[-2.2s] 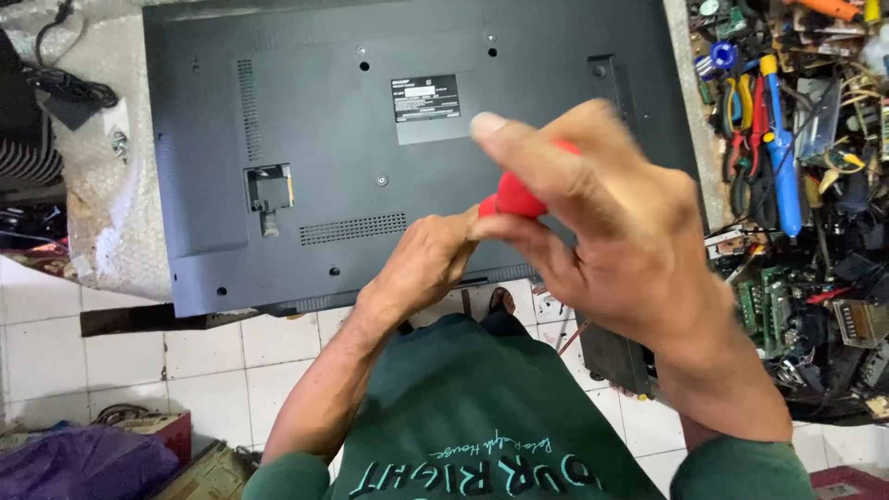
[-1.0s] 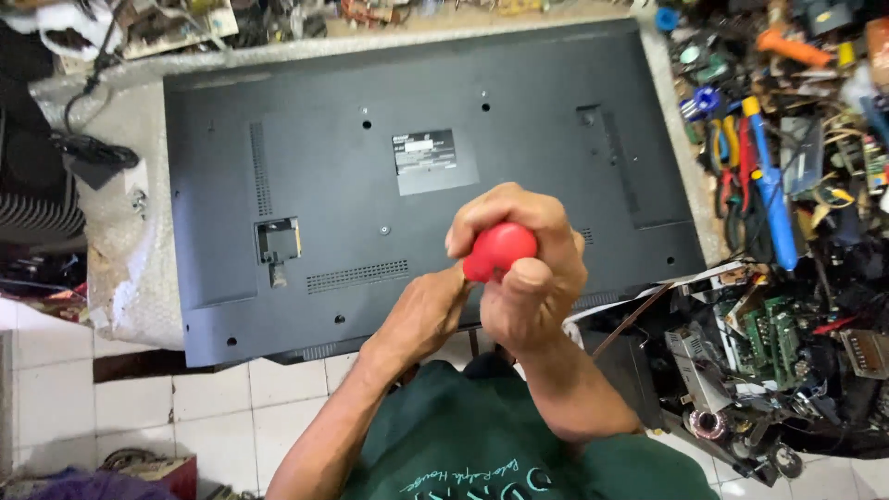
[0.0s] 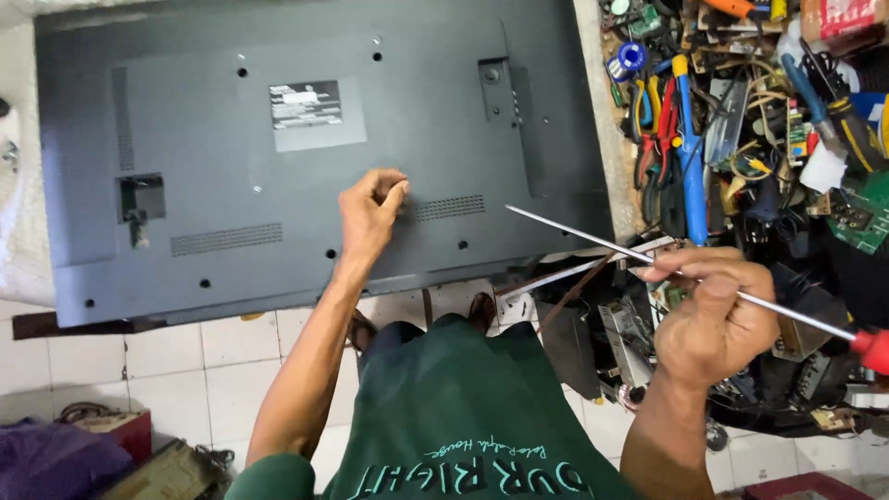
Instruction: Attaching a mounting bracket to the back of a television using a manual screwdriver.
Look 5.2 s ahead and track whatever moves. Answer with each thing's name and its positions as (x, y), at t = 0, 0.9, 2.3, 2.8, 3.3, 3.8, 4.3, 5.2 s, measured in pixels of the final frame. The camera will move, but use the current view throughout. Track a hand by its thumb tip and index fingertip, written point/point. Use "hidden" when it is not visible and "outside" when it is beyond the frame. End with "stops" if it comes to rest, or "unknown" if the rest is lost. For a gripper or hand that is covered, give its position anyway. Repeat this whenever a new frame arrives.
long red-handled screwdriver: (771, 307) (848, 342) (869, 218) (850, 210) (835, 198) (837, 195) (832, 193) (800, 171)
small metal screw: (406, 186) (533, 214) (638, 189) (635, 188) (634, 189) (635, 186) (635, 187) hidden
left hand: (403, 185)/(405, 183) (525, 212)/(532, 213) (554, 227)/(555, 218) (556, 224)/(555, 217) (552, 225)/(553, 218) (554, 224)/(554, 218) (555, 224)/(555, 218) (658, 203)/(662, 178)
right hand: (718, 270)/(696, 269) (785, 300)/(754, 295) (735, 197)/(719, 200) (720, 191)/(706, 196) (709, 187)/(696, 193) (711, 184)/(700, 190) (708, 184)/(696, 190) (669, 173)/(682, 176)

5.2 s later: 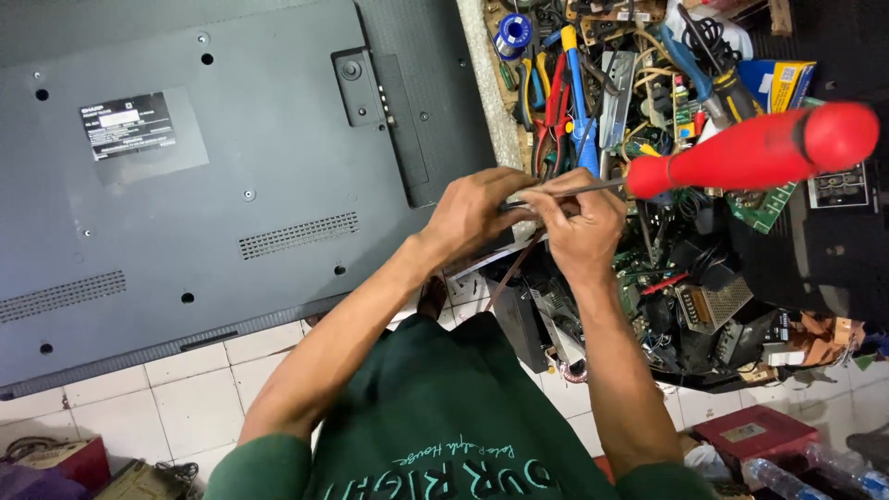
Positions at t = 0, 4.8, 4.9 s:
long red-handled screwdriver: (660, 175) hidden (679, 164)
left hand: (533, 211)/(535, 183) (186, 276)/(188, 274) (191, 274)/(190, 274)

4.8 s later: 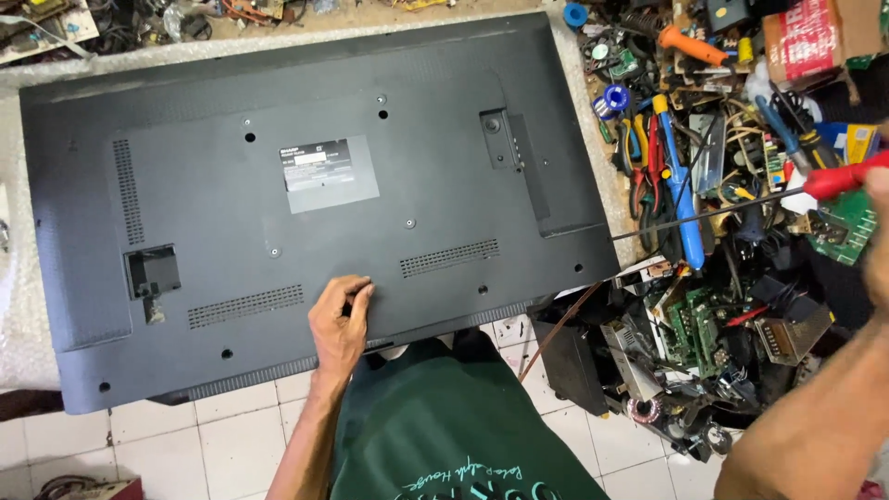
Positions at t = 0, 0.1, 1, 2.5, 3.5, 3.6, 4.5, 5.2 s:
long red-handled screwdriver: hidden (797, 197) (804, 204) (854, 271) (818, 293) (809, 291) (780, 281) (683, 264)
small metal screw: (372, 282) (375, 284) hidden (549, 244) (607, 266) (607, 266) (609, 262) hidden
left hand: (367, 286)/(369, 285) (371, 284)/(371, 284) (431, 266)/(429, 264) (543, 248)/(548, 241) (550, 250)/(556, 223) (548, 251)/(555, 224) (569, 258)/(580, 238) (126, 215)/(134, 207)

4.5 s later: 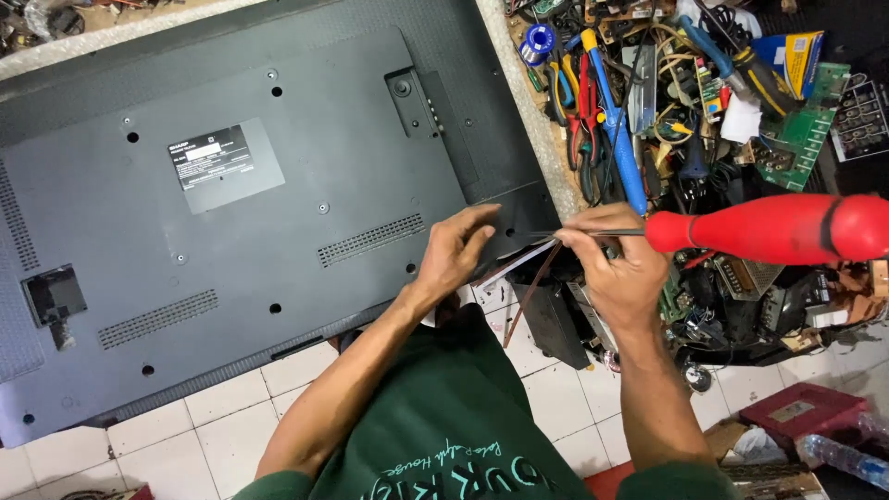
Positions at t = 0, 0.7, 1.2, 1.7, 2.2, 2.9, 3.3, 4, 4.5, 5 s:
long red-handled screwdriver: (681, 232) (605, 220) (614, 230) (622, 238) (633, 244) (650, 212) (660, 210) (701, 171) (691, 183) (706, 245)
left hand: (491, 229)/(500, 205) outside/(5, 236) outside outside outside (173, 155)/(179, 149) (451, 121)/(449, 122) (466, 123)/(469, 126) (539, 235)/(554, 212) (543, 242)/(549, 225)
right hand: (563, 224)/(575, 221) (618, 203)/(624, 209) unknown

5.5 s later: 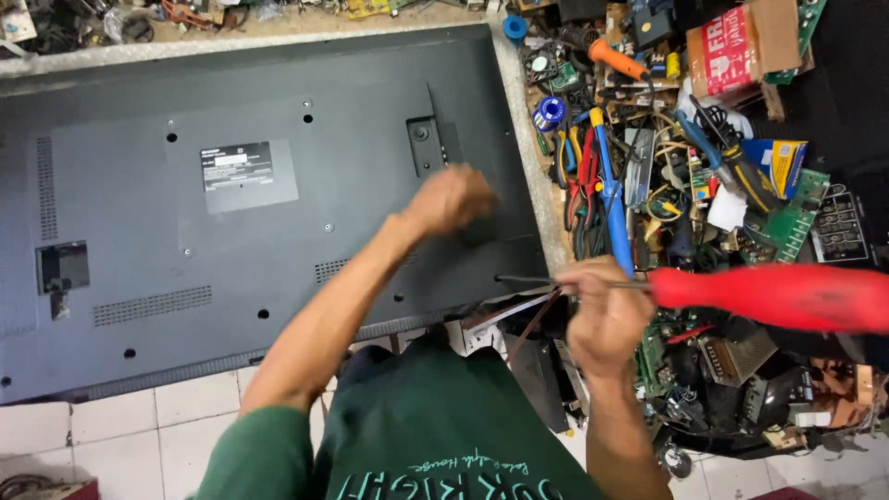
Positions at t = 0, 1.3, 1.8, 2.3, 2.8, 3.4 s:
long red-handled screwdriver: (681, 289) (739, 231) (748, 174) (658, 113) (640, 106) (570, 57)
left hand: (493, 211)/(494, 199) (472, 165)/(474, 158) (477, 164)/(484, 150) (426, 149)/(430, 139) (427, 148)/(432, 140) (512, 146)/(505, 133)
right hand: (587, 269)/(562, 281) (683, 201)/(640, 202) (639, 159)/(618, 161) (562, 131)/(551, 140) (552, 126)/(541, 137) (504, 98)/(515, 99)

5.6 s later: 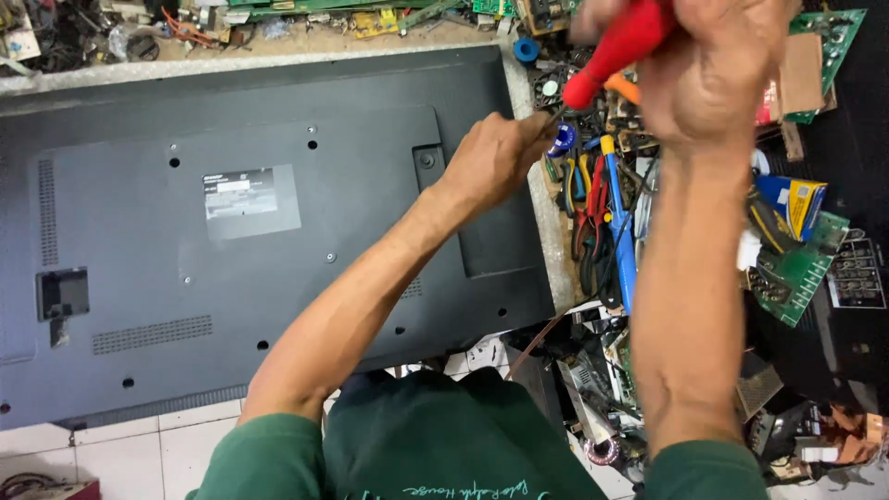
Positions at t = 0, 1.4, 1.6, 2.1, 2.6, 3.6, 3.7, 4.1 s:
long red-handled screwdriver: (586, 86) (560, 180) (580, 210) (585, 231) (591, 251) (736, 215) (745, 196) (758, 153)
small metal screw: hidden hidden hidden hidden hidden (468, 193) (475, 187) (489, 186)
left hand: (552, 142)/(546, 136) (63, 226)/(86, 216) outside outside outside (458, 193)/(458, 183) (466, 191)/(466, 182) (485, 188)/(482, 182)
right hand: outside/(644, 23) (584, 154)/(574, 167) (616, 219)/(607, 202) unknown

